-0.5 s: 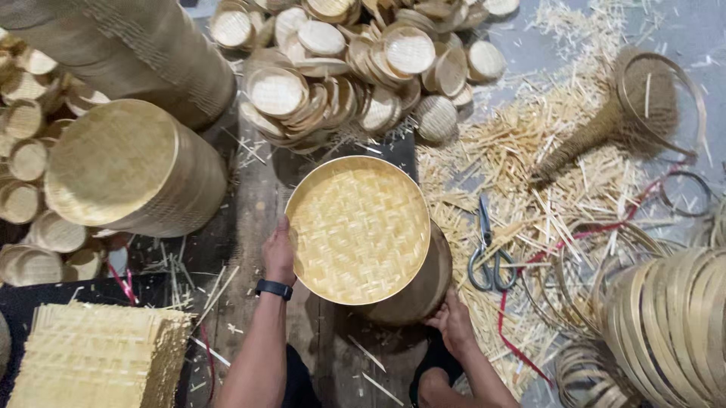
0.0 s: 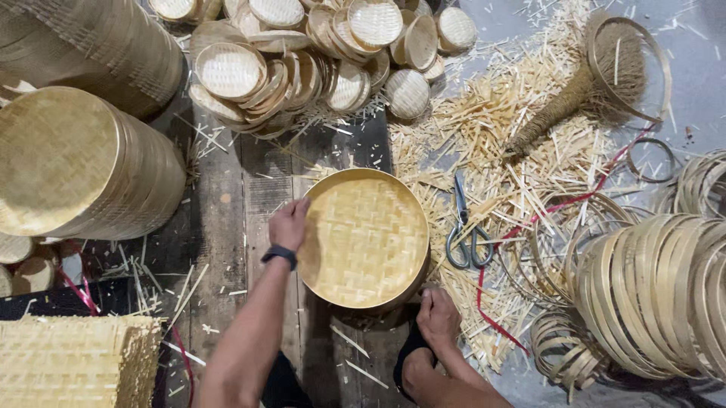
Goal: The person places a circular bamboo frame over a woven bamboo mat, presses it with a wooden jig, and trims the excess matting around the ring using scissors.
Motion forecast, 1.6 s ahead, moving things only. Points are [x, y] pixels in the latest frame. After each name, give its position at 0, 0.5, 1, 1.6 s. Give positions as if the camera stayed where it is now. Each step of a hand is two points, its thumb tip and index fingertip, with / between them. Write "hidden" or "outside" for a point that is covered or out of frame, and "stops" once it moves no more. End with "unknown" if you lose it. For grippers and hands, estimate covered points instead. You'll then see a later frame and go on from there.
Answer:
round woven bamboo tray: [362, 238] [361, 220] [250, 138] [34, 138]
left hand: [306, 203]/[303, 203] [395, 290]/[398, 264] [216, 210]/[219, 202] [100, 194]/[108, 174]
right hand: [427, 291]/[426, 293] [425, 285]/[426, 289] [429, 272]/[432, 274] [425, 268]/[426, 271]

